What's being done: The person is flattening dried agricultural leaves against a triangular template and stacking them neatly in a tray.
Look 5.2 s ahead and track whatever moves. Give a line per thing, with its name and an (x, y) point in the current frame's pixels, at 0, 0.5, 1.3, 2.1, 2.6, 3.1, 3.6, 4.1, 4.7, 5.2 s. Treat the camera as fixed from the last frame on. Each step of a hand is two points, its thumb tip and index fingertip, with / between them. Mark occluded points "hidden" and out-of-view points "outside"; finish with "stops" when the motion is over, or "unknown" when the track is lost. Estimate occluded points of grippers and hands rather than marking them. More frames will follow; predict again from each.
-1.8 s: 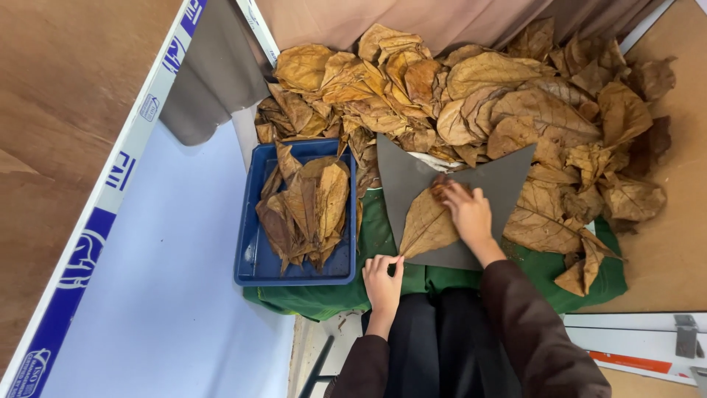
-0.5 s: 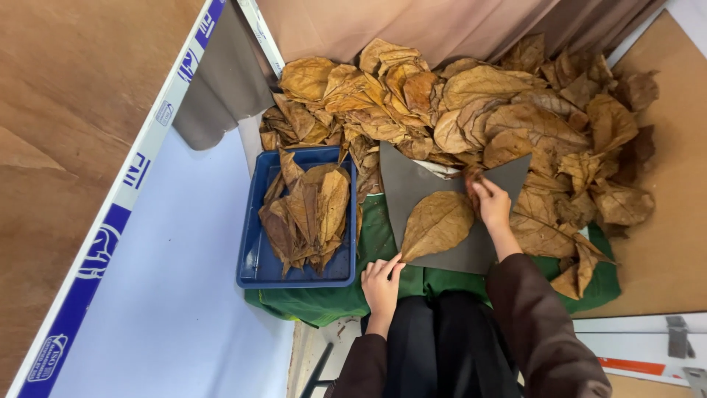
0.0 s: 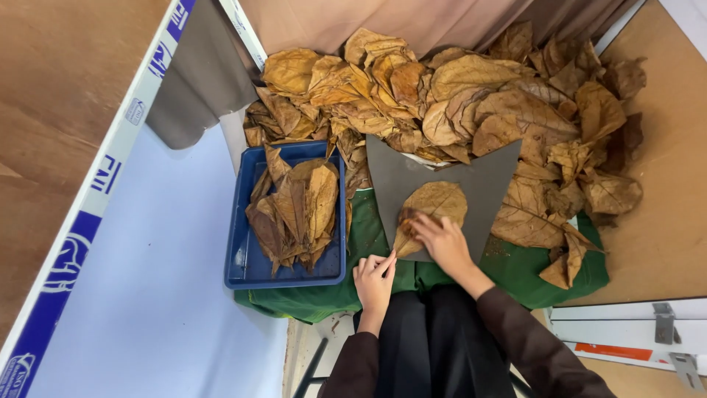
crumpled dark brown wiping cloth: (410, 222) (467, 179) (441, 184) (488, 193) (406, 241) (456, 189) (407, 251) (449, 182) (406, 243) (451, 182)
right hand: (415, 234)/(411, 221) (465, 177)/(474, 174) (444, 196)/(444, 183) (485, 193)/(494, 185) (411, 252)/(407, 241) (461, 197)/(461, 186) (416, 261)/(405, 250) (456, 189)/(453, 180) (422, 253)/(401, 245) (458, 191)/(451, 182)

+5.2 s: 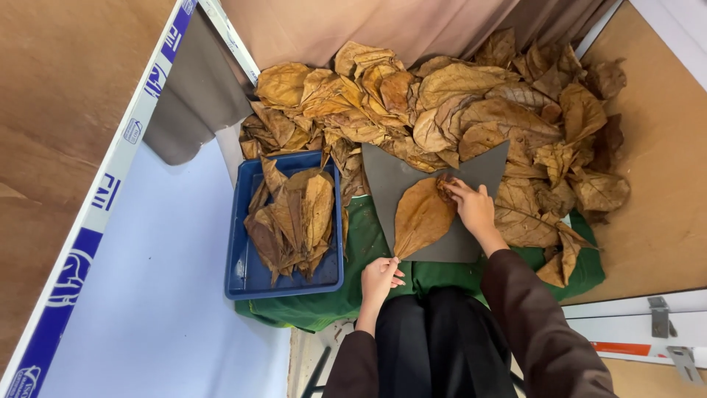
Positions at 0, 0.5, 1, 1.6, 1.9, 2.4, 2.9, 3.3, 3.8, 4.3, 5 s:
crumpled dark brown wiping cloth: (446, 187) (402, 246) (444, 188) (417, 222) (444, 185) (398, 254) (425, 182) (397, 233) (407, 197) (397, 235) (449, 179)
right hand: (454, 195)/(446, 187) (416, 252)/(399, 245) (450, 192)/(447, 182) (433, 233)/(419, 224) (454, 196)/(446, 185) (410, 258)/(397, 252) (433, 190)/(425, 182) (410, 239)/(398, 231) (421, 204)/(409, 198) (421, 226)/(406, 220) (451, 177)/(452, 170)

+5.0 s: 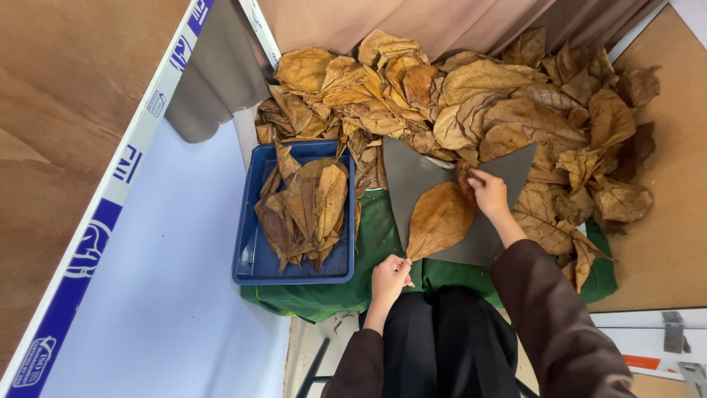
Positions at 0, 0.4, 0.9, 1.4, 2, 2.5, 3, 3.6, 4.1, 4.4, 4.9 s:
oval orange-brown dried leaf: (440, 219) (441, 213) (437, 218) (441, 214) (440, 218) (440, 211) (440, 213) (386, 207) (294, 202) (297, 211) (297, 211)
crumpled dark brown wiping cloth: (466, 179) (411, 243) (454, 179) (414, 247) (470, 189) (416, 238) (462, 179) (463, 206) stops
left hand: (409, 263)/(408, 266) (410, 264)/(409, 267) (409, 262)/(410, 265) (409, 264)/(409, 267) (410, 263)/(411, 263) (406, 262)/(411, 263) (409, 260)/(415, 261) (370, 261)/(378, 260) (308, 259)/(312, 261) (315, 257)/(290, 256) (534, 260)/(541, 239)
right hand: (469, 178)/(470, 170) (430, 247)/(412, 245) (463, 190)/(455, 179) (429, 256)/(413, 245) (473, 185)/(474, 176) (432, 245)/(419, 234) (472, 188)/(466, 180) (469, 215)/(466, 200) (467, 215)/(468, 199) (465, 216)/(468, 200) (465, 222)/(463, 205)

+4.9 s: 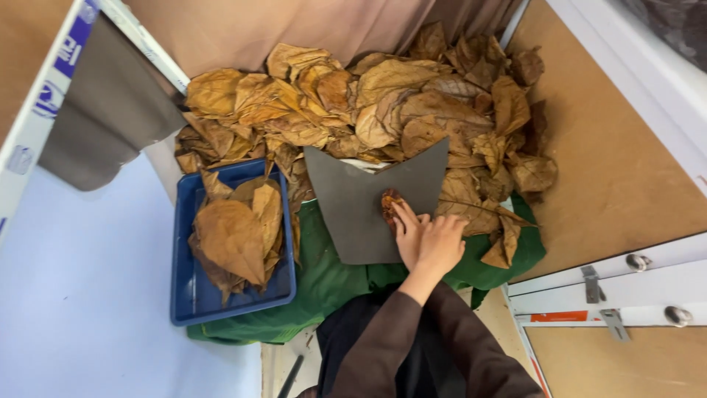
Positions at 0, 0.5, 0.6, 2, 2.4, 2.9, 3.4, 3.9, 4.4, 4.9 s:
crumpled dark brown wiping cloth: (391, 207) (390, 207) (391, 206) (446, 206) (347, 260) (356, 245) (350, 269) (389, 223) (389, 190) (381, 217)
large torn tan dried leaf: (466, 205) (471, 193) (473, 186) (382, 201) (369, 197) (363, 196) (368, 196) (370, 202) stops
left hand: (463, 243)/(466, 223) (465, 208)/(463, 214) (475, 200)/(475, 204) (369, 260)/(362, 266) (349, 270)/(353, 272) (351, 270)/(353, 269) (348, 272)/(352, 272) (347, 271)/(349, 271) (347, 271)/(349, 271) (342, 270)/(344, 269)
right hand: (395, 219)/(391, 203) (394, 218)/(392, 204) (394, 217)/(392, 205) (458, 205)/(461, 201) (364, 270)/(346, 262) (378, 252)/(358, 247) (367, 272)/(347, 268) (390, 223)/(385, 212) (406, 198)/(388, 192) (389, 220)/(377, 207)

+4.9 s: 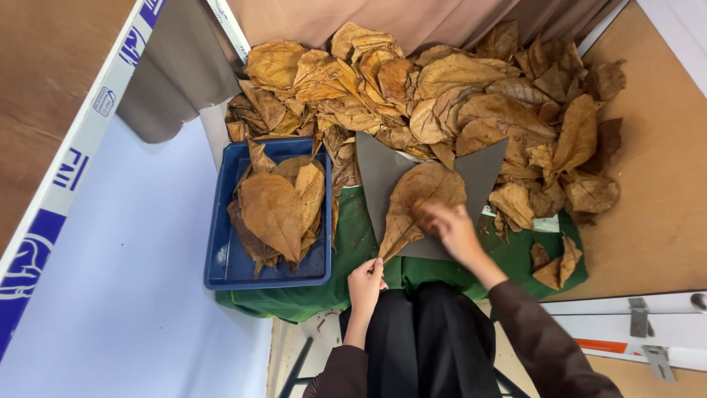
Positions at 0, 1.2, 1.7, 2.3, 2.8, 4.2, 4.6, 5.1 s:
crumpled dark brown wiping cloth: (426, 216) (451, 206) (401, 229) (443, 186) (413, 197) (382, 240) (404, 225) (437, 187)
large torn tan dried leaf: (421, 202) (408, 206) (405, 211) (397, 210) (399, 208) (405, 207) stops
left hand: (380, 263)/(380, 262) (377, 261)/(376, 261) (380, 265)/(369, 264) (371, 266)/(369, 265) (373, 266)/(375, 271) (374, 270)/(373, 278) (375, 267)/(374, 286) (374, 267)/(376, 274)
right hand: (434, 220)/(425, 205) (455, 211)/(456, 195) (423, 240)/(402, 234) (449, 188)/(447, 174) (429, 210)/(412, 199) (404, 247)/(384, 240) (421, 239)/(403, 225) (450, 195)/(437, 181)

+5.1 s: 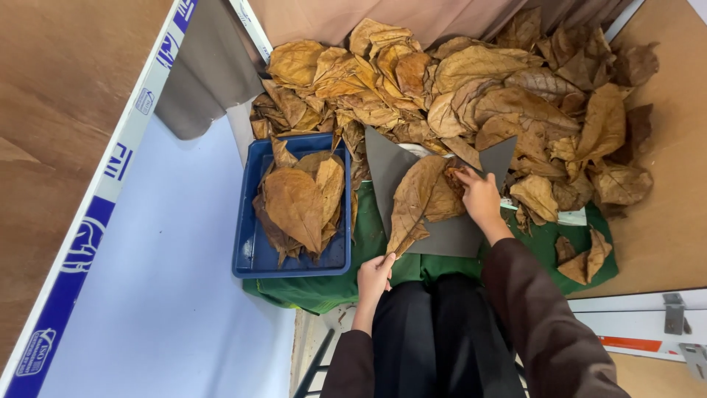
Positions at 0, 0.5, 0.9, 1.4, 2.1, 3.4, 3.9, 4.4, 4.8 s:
crumpled dark brown wiping cloth: (456, 178) (436, 202) (458, 172) (442, 188) (390, 245) (444, 166) (392, 238) (454, 166) (403, 222)
large torn tan dried leaf: (423, 198) (424, 197) (424, 197) (426, 196) (428, 197) (425, 199) (437, 197) (429, 202) (440, 199)
right hand: (470, 186)/(457, 172) (454, 208)/(437, 198) (463, 174)/(461, 163) (460, 209)/(439, 190) (412, 250)/(389, 249) (453, 180)/(440, 162) (416, 245)/(392, 240) (466, 178)/(452, 159) (425, 232)/(403, 225)

